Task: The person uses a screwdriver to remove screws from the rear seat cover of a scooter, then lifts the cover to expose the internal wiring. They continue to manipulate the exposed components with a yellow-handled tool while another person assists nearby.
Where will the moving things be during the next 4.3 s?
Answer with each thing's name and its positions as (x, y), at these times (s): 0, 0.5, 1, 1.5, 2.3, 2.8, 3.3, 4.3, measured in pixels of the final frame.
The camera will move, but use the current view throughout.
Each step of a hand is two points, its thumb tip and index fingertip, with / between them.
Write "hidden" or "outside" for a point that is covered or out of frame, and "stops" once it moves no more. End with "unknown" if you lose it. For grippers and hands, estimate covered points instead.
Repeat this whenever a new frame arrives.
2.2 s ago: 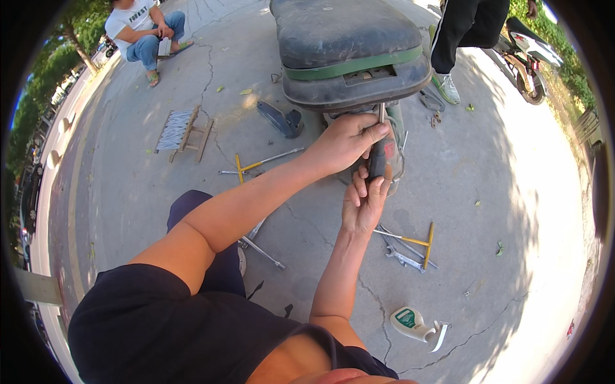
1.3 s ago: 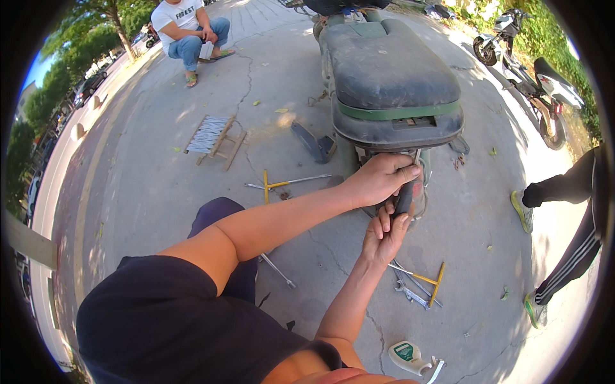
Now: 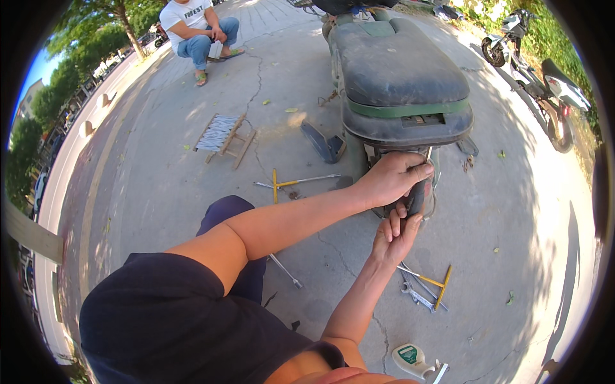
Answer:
black-handled screwdriver: (422, 180) (424, 182) (425, 183) (383, 200) (363, 203) (390, 203) (390, 197) (390, 185)
left hand: (433, 167)/(428, 178) (431, 169)/(429, 180) (431, 170)/(430, 182) (395, 196)/(387, 205) (371, 201)/(365, 209) (398, 201)/(390, 202) (397, 196)/(390, 200) (411, 166)/(410, 169)
right hand: (424, 216)/(419, 193) (431, 218)/(422, 195) (430, 218)/(421, 195) (456, 175)/(439, 160) (458, 159)/(453, 137) (472, 138)/(455, 125) (467, 133)/(451, 123) (467, 147)/(453, 129)

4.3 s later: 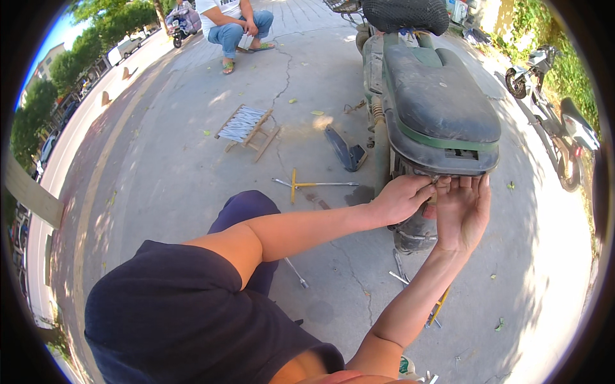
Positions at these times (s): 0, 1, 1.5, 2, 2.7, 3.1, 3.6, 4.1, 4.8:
left hand: (435, 188)/(432, 190) (443, 179)/(445, 179) stops
right hand: (488, 180)/(478, 162) (490, 193)/(481, 169) (488, 192)/(479, 168) (483, 198)/(473, 164) (472, 187)/(466, 163) (471, 187)/(464, 163) (467, 197)/(467, 176) (405, 214)/(429, 206) (406, 210)/(428, 204)

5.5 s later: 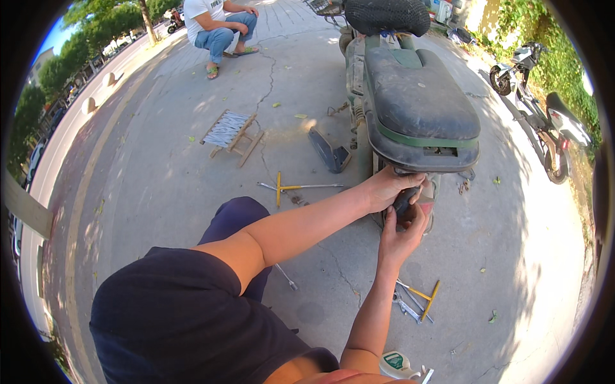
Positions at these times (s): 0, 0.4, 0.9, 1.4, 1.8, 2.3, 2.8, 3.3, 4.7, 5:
black-handled screwdriver: (407, 196) (408, 196) (408, 200) (414, 203) (416, 202) (417, 196) (420, 198) (424, 190) (416, 190) (417, 191)
left hand: (422, 174)/(426, 178) (424, 175)/(428, 174) (423, 178)/(426, 184) (424, 205)/(422, 197) (422, 201)/(418, 193) (420, 200)/(423, 193) (405, 214)/(413, 199) (428, 87)/(442, 65) (501, 81)/(484, 90) (500, 87)/(476, 92)
right hand: (392, 209)/(412, 202) (391, 208)/(412, 201) (411, 217)/(388, 214) (416, 220)/(398, 218) (419, 223)/(401, 211) (408, 220)/(407, 215) (408, 217)/(429, 204) (414, 209)/(434, 198) (412, 216)/(433, 203) (413, 219)/(433, 201)

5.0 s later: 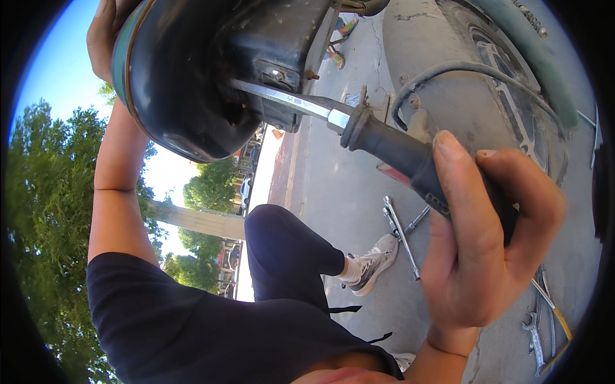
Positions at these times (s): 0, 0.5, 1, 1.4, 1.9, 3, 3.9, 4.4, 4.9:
black-handled screwdriver: (370, 133) (353, 135) (358, 146) (346, 144) (344, 148) (346, 149) (344, 159) (334, 183) (326, 182)
right hand: (446, 197)/(445, 141) (453, 222)/(440, 158) (442, 227)/(439, 162) (440, 231)/(433, 163) (435, 231)/(427, 167) (428, 221)/(423, 165) (423, 216)/(420, 183) (396, 219)/(387, 211) (395, 218)/(393, 201)

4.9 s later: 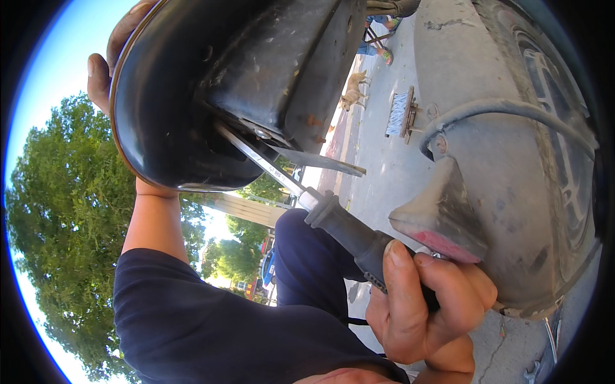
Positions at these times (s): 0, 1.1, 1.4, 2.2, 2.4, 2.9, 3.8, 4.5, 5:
black-handled screwdriver: (333, 217) (339, 225) (339, 220) (346, 212) (364, 184) (422, 156) (522, 177) stops
left hand: (90, 54)/outside (86, 70)/(137, 23) (86, 68)/(142, 15) (92, 59)/(153, 6) (100, 47)/outside (109, 48)/(142, 2) (513, 210)/(523, 157) (509, 200)/(523, 144) (509, 201)/(523, 152)
right hand: (404, 259)/(398, 247) (394, 270)/(399, 255) (391, 270)/(398, 251) (390, 270)/(396, 236) (427, 239)/(418, 215) (447, 211)/(432, 185) (503, 218)/(545, 181) (512, 215)/(548, 175) (510, 218)/(548, 181)

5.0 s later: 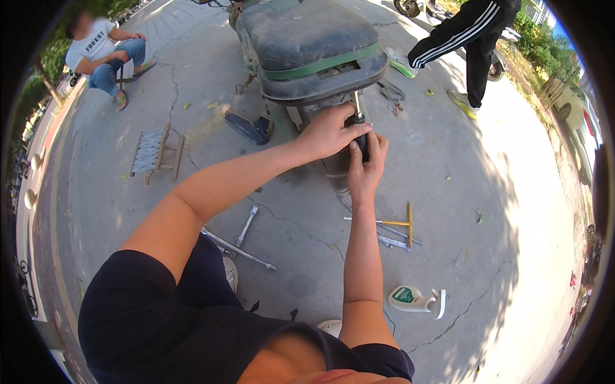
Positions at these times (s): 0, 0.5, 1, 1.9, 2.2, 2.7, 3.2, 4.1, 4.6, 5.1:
right hand: (353, 142)/(365, 127) (352, 142)/(364, 126) (355, 142)/(366, 126) (358, 140)/(375, 124) (359, 149)/(370, 134) (366, 155)/(368, 153) (362, 158)/(369, 147) (358, 164)/(360, 157) (356, 157)/(370, 147) (363, 160)/(368, 151)

